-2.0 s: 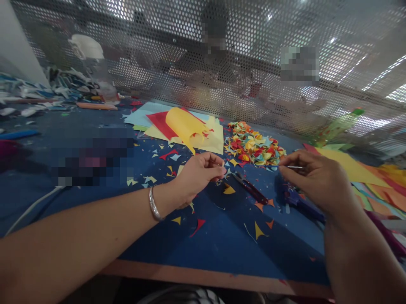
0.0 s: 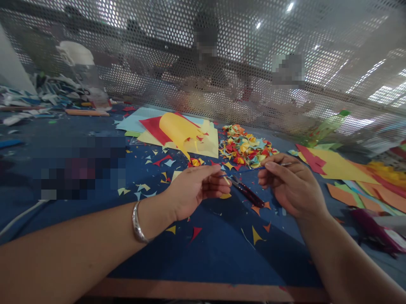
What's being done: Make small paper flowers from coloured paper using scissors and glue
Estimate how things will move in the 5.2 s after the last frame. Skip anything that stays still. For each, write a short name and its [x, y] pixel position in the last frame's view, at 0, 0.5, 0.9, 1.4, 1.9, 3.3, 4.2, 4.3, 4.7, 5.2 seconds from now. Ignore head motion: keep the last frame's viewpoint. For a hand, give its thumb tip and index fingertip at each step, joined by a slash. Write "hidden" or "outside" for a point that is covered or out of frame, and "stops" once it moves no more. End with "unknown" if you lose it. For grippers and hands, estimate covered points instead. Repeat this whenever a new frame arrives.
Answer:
thin blue stick: [276, 165] [277, 165] [274, 168] [265, 174] [262, 175] [262, 183] [263, 182] [264, 181] [269, 165] [256, 173]
left hand: [223, 167]/[224, 177] [231, 173]/[228, 182] [231, 174]/[230, 172] [233, 184]/[228, 180] [232, 189]/[226, 181] [225, 190]/[225, 183] [226, 185]/[224, 182] [226, 185]/[224, 181] [219, 174]/[217, 172] [223, 178]/[223, 172]
right hand: [265, 162]/[266, 166] [268, 162]/[268, 165] [267, 164]/[267, 170] [262, 168]/[264, 178] [258, 174]/[260, 181] [254, 183]/[255, 186] [255, 181]/[259, 184] [255, 181]/[259, 183] [266, 162]/[268, 170] [254, 169]/[258, 171]

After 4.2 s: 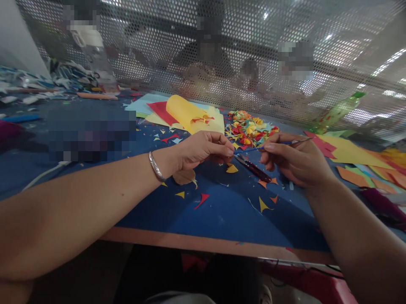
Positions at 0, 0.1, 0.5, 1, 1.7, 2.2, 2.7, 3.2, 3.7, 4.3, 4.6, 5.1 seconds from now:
thin blue stick: [271, 147] [272, 147] [277, 135] [264, 145] [256, 148] [260, 144] [258, 144] [258, 145] [257, 146] [259, 150] [262, 148] [264, 148]
left hand: [233, 154]/[231, 151] [233, 154]/[231, 151] [226, 146]/[224, 145] [230, 150]/[229, 145] [228, 155]/[229, 147] [224, 146]/[224, 141] [223, 144]/[220, 139] [225, 145]/[222, 141] [228, 147]/[224, 144] [227, 149]/[226, 148] [226, 150]/[229, 149] [229, 154]/[231, 150]
right hand: [262, 146]/[267, 151] [263, 147]/[267, 152] [274, 133]/[276, 141] [261, 143]/[265, 147] [256, 151]/[251, 148] [271, 141]/[268, 142] [271, 143]/[269, 143] [267, 144]/[265, 145] [266, 145]/[262, 146] [267, 148]/[264, 150] [271, 146]/[269, 148] [273, 143]/[273, 145]

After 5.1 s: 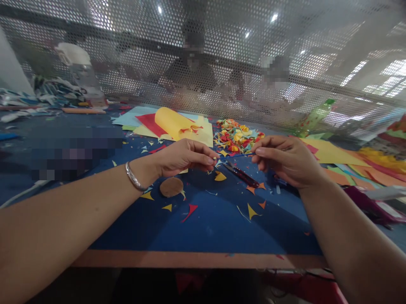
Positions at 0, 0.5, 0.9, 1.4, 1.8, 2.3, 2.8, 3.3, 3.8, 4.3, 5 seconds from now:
thin blue stick: [247, 155] [247, 152] [246, 148] [244, 146] [242, 154] hidden hidden hidden hidden hidden hidden
small yellow paper petal piece: hidden hidden hidden hidden hidden [222, 163] [227, 168] [227, 168] [227, 166] [227, 165] [228, 174]
left hand: [215, 163]/[217, 159] [217, 152]/[214, 152] [214, 147]/[215, 146] [208, 140]/[206, 143] [217, 152]/[214, 156] [223, 159]/[222, 164] [232, 171]/[228, 175] [230, 170]/[226, 175] [227, 166]/[225, 171] [229, 167]/[225, 169] [219, 175]/[223, 175]
right hand: [254, 150]/[255, 152] [254, 147]/[254, 148] [255, 145]/[254, 145] [255, 144]/[254, 145] [246, 159]/[242, 156] [250, 169]/[245, 163] [231, 173]/[225, 170] [232, 171]/[229, 173] [233, 169]/[231, 170] [233, 170]/[232, 171] [235, 178]/[233, 180]

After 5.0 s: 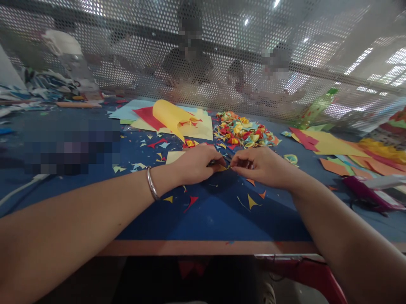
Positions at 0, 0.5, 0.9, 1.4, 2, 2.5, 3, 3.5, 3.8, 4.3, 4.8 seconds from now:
small yellow paper petal piece: [228, 166] [229, 165] [220, 156] stops
left hand: [219, 167]/[223, 167] [222, 170]/[226, 166] [223, 153]/[220, 154] [220, 152]/[220, 154] [226, 158]/[227, 155] [226, 166]/[223, 152] [223, 164]/[223, 154] [222, 162]/[222, 153] [220, 159]/[222, 153] [220, 158]/[219, 154] [225, 153]/[218, 151]
right hand: [235, 170]/[233, 172] [236, 168]/[234, 170] [233, 162]/[229, 162] [230, 160]/[224, 152] [229, 161]/[223, 153] [228, 162]/[223, 153] [230, 161]/[223, 154] [232, 157]/[227, 154] [233, 157]/[227, 155] [233, 160]/[227, 159] [229, 159]/[226, 159]

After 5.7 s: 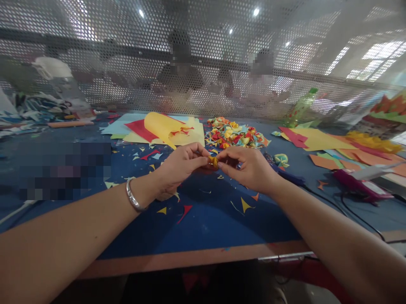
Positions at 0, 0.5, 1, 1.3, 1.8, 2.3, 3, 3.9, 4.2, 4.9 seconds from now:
small yellow paper petal piece: [214, 161] [215, 162] [213, 164] [212, 170] [210, 182] [211, 181] [219, 163] stops
left hand: [215, 161]/[208, 158] [214, 164]/[212, 161] [212, 162]/[209, 160] [212, 169]/[207, 166] [213, 176]/[211, 174] [211, 166]/[211, 163] [209, 169]/[213, 167] [210, 168]/[213, 165] [212, 169]/[214, 165] [217, 168]/[213, 166]
right hand: [220, 166]/[218, 167] [222, 166]/[216, 168] [221, 169]/[214, 169] [219, 174]/[212, 172] [219, 185]/[210, 181] [218, 183]/[210, 181] [224, 168]/[219, 164] stops

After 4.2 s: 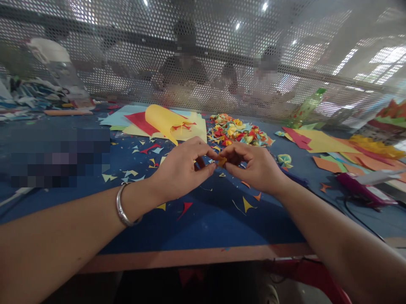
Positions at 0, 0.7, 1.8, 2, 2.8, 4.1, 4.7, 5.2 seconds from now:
small yellow paper petal piece: [221, 160] [222, 160] [217, 160] [217, 160] [219, 157] [215, 163] [211, 157] [212, 158]
left hand: [215, 166]/[217, 162] [220, 165]/[217, 163] [212, 165]/[209, 164] [212, 165]/[210, 165] [214, 160]/[212, 162] [215, 167]/[213, 168] [209, 157]/[205, 159] [209, 158]/[207, 159]
right hand: [227, 166]/[222, 162] [225, 166]/[221, 163] [222, 165]/[217, 166] [221, 167]/[216, 166] [224, 162]/[220, 162] [220, 165]/[218, 170] [259, 162]/[256, 157] [282, 176]/[281, 169]

